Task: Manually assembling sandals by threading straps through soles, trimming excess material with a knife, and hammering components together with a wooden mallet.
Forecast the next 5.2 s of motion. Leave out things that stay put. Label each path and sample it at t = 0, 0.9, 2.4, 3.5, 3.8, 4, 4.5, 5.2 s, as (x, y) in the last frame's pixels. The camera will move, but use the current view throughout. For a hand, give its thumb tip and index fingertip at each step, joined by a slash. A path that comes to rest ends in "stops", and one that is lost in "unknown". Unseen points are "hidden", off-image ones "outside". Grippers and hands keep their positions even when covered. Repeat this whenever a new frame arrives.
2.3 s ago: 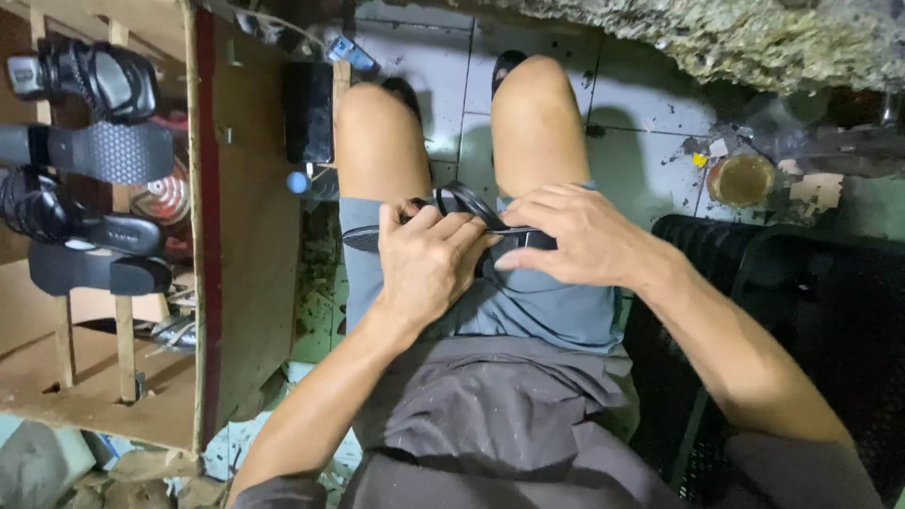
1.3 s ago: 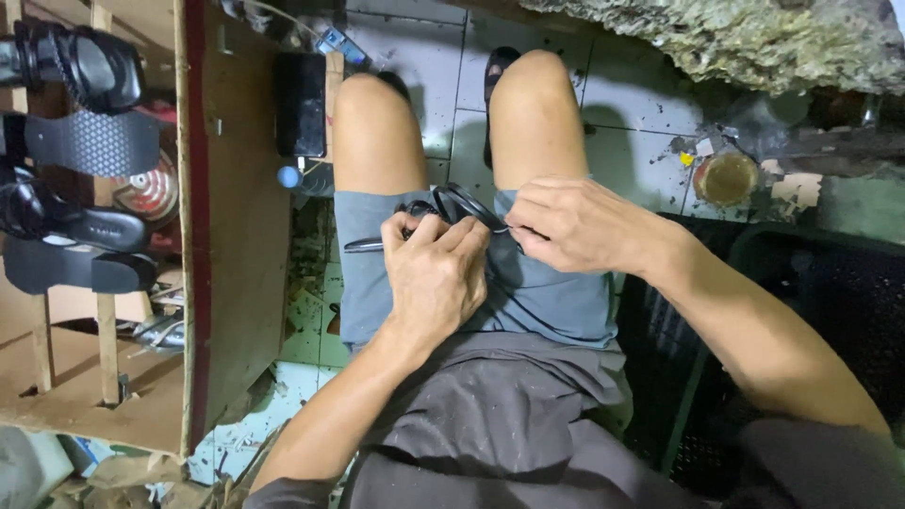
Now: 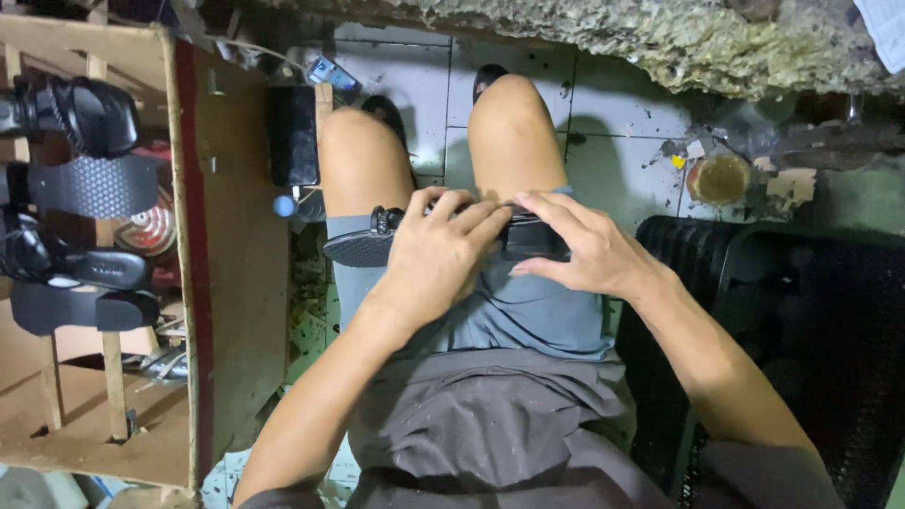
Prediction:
black strappy heeled sandal: (445, 238) (443, 237) (430, 175) (469, 208) (505, 225) (473, 248) (458, 248) (484, 276)
left hand: (491, 243)/(506, 212) (514, 251)/(512, 214) (438, 154)/(472, 161) (447, 184)/(502, 193) (419, 203)/(450, 213) (385, 221)/(443, 211) (341, 213)/(413, 231) (397, 143)/(445, 173)
right hand: (511, 269)/(512, 193) (506, 255)/(512, 207) (494, 208)/(485, 179) (470, 236)/(479, 240) (479, 248)/(526, 194) (448, 277)/(475, 224) (428, 261)/(439, 240) (438, 134)/(418, 141)

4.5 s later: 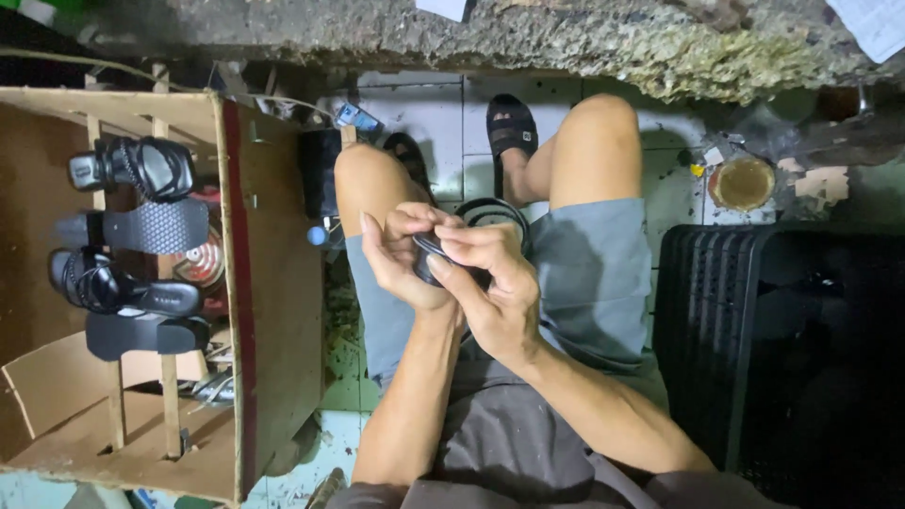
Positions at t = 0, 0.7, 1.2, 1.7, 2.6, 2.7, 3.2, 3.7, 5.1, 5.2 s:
black strappy heeled sandal: (464, 252) (497, 282) (495, 275) (436, 370) (476, 256) (474, 263) (474, 252) (470, 244) (480, 303) (480, 301)
rusty metal pincers: (714, 11) (714, 11) hidden hidden (538, 277) (539, 278) (533, 254) (511, 208) (565, 306) (566, 284)
left hand: (361, 229)/(425, 241) (411, 168)/(456, 190) (424, 158)/(465, 180) (391, 376)/(418, 376) (476, 280)/(491, 269) (476, 278)/(492, 267) (467, 237)/(492, 253) (465, 234)/(491, 251) (454, 286)/(471, 234) (450, 289)/(468, 234)
right hand: (435, 263)/(444, 243) (444, 155)/(429, 164) (465, 137)/(450, 172) outside (512, 271)/(508, 263) (516, 272)/(511, 265) (509, 243)/(503, 234) (505, 216)/(500, 222) (515, 308)/(518, 290) (527, 291)/(526, 280)

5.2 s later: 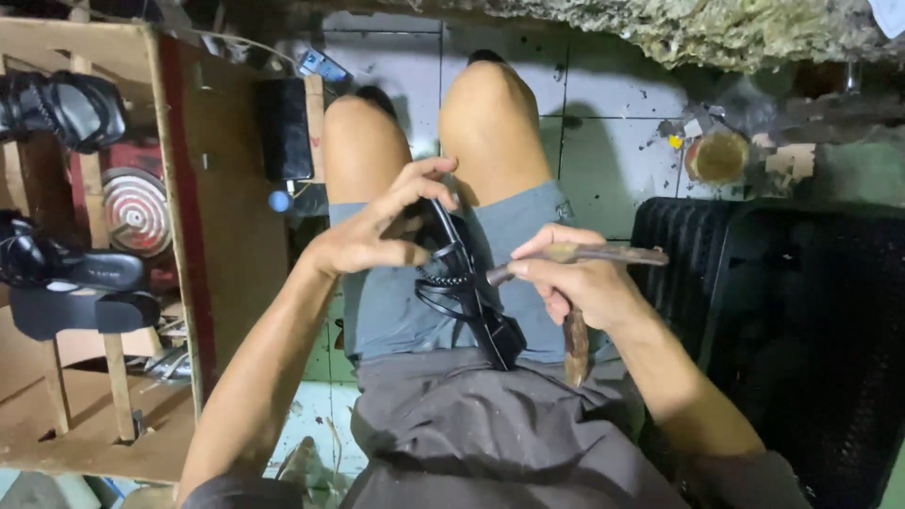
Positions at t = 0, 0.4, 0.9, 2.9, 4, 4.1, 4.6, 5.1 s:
black strappy heeled sandal: (467, 283) (467, 277) (467, 274) (437, 288) (513, 343) (521, 338) (487, 256) (466, 242)
rusty metal pincers: (568, 271) (559, 267) (553, 252) hidden outside stops
left hand: (434, 269)/(454, 209) (463, 273)/(460, 205) (462, 253)/(466, 207) (412, 263)/(399, 220) (524, 328)/(496, 246) (530, 331)/(503, 250) (397, 271)/(431, 245) (406, 256)/(434, 232)
right hand: (517, 272)/(515, 259) (509, 263)/(505, 251) (511, 239)/(505, 230) unknown

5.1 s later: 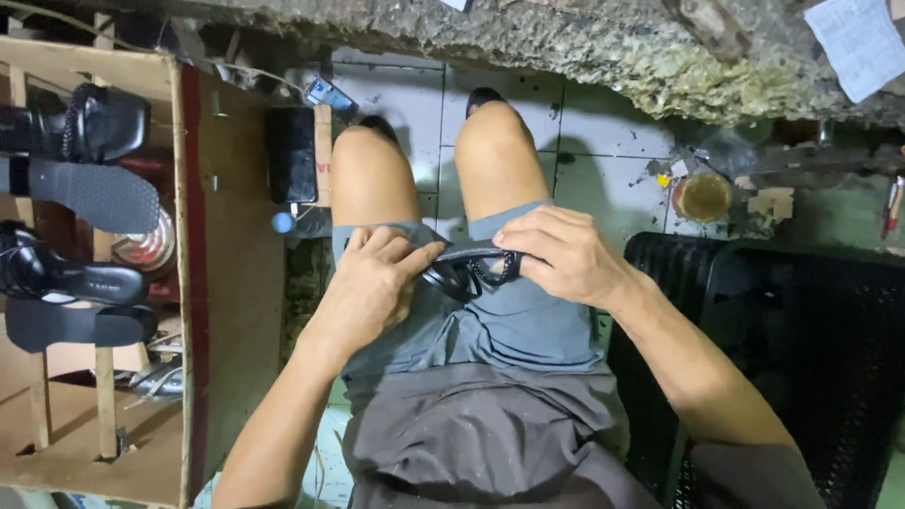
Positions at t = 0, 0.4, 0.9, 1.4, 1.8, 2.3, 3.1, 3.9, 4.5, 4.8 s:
black strappy heeled sandal: (464, 266) (442, 270) (436, 272) (418, 273) (433, 272) (409, 270) (462, 240) (511, 318) (447, 212) (445, 204)
left hand: (404, 277)/(432, 255) (408, 280)/(410, 228) (418, 274)/(420, 258) (409, 278)/(400, 228) (412, 279)/(397, 241) (391, 270)/(383, 230) (341, 206)/(396, 242) (457, 342)/(511, 332) (444, 192)/(429, 188) (433, 188)/(447, 202)
right hand: (503, 250)/(496, 244) (488, 262)/(487, 252) (453, 262)/(468, 263) (426, 261)/(447, 267) (464, 274)/(463, 263) (449, 276)/(436, 251) (506, 212)/(481, 184) (506, 217)/(487, 206) (469, 194)/(442, 221) (478, 189)/(466, 201)

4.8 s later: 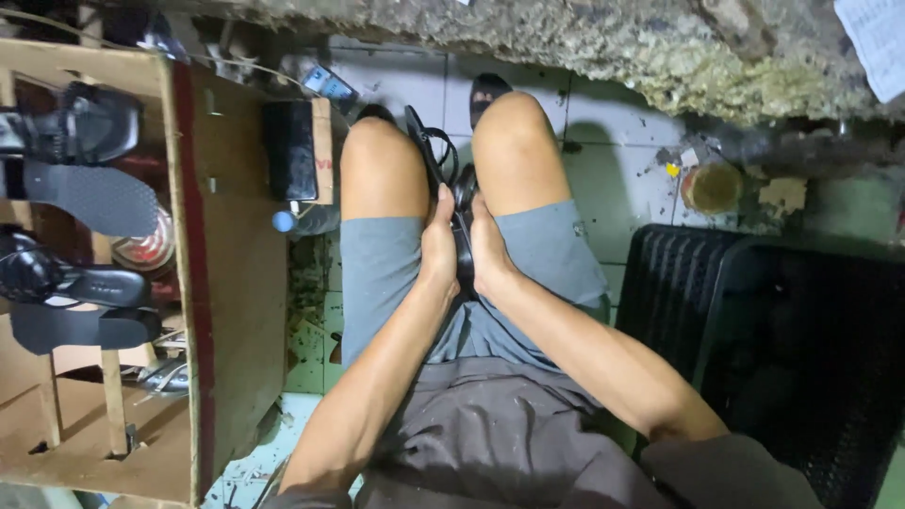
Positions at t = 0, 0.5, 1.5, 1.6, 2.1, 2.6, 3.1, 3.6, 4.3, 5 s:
black strappy heeled sandal: (450, 201) (471, 192) (495, 293) (502, 296) (496, 314) (489, 324) (504, 340) (492, 324) (441, 280) (428, 262)
left hand: (437, 185)/(451, 198) (453, 248)/(461, 208) (480, 339)/(459, 299) (464, 339)/(471, 317) (450, 311)/(455, 292) (487, 336)/(487, 311) (503, 343)/(495, 344) (484, 325)/(477, 331) (415, 310)/(385, 271) (421, 280)/(410, 263)
right hand: (484, 185)/(471, 197) (478, 228)/(474, 219) (537, 239)/(508, 226) (526, 243)/(509, 236) (520, 312)/(498, 277) (495, 302)/(506, 290) (489, 292)/(487, 267) (479, 263)/(473, 249) (503, 285)/(490, 261) (426, 275)/(439, 252)

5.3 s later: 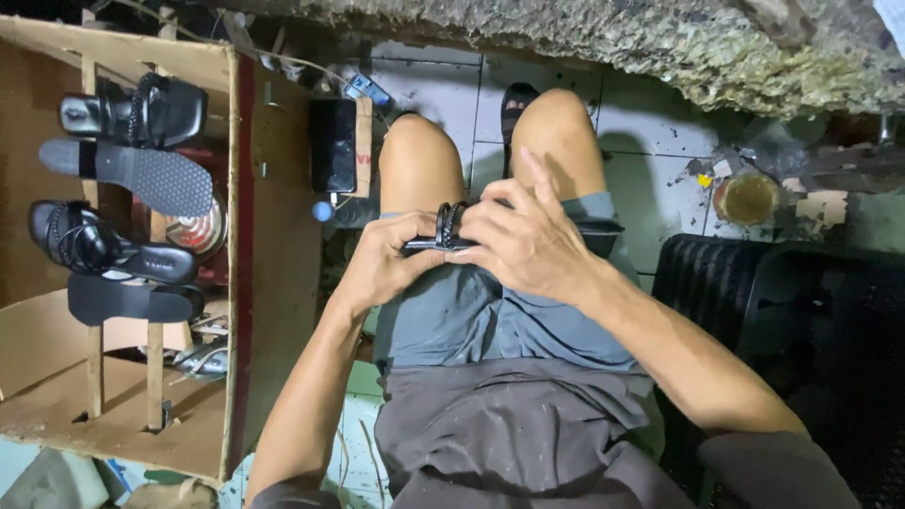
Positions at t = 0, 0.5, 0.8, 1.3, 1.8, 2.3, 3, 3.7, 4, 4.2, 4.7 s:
black strappy heeled sandal: (464, 235) (485, 248) (482, 252) (474, 221) (484, 242) (486, 232) (482, 228) (461, 228) (465, 232) (499, 216) (509, 256)
left hand: (457, 254)/(444, 242) (422, 204)/(415, 201) (414, 174)/(413, 184) (476, 234)/(392, 197) (455, 271)/(451, 260) (468, 256)/(468, 235) (425, 206)/(422, 225) (383, 190)/(434, 218) (384, 178)/(427, 211) (376, 213)/(416, 232) (493, 318)/(494, 307)
right hand: (452, 251)/(469, 231) (539, 276)/(538, 228) (526, 292)/(522, 282) (482, 306)/(502, 267) (538, 287)/(563, 234) (503, 255)/(524, 242) (516, 256)/(526, 203) (458, 237)/(481, 226) (471, 227)/(486, 209) (573, 180)/(580, 139) (508, 150)/(507, 166)

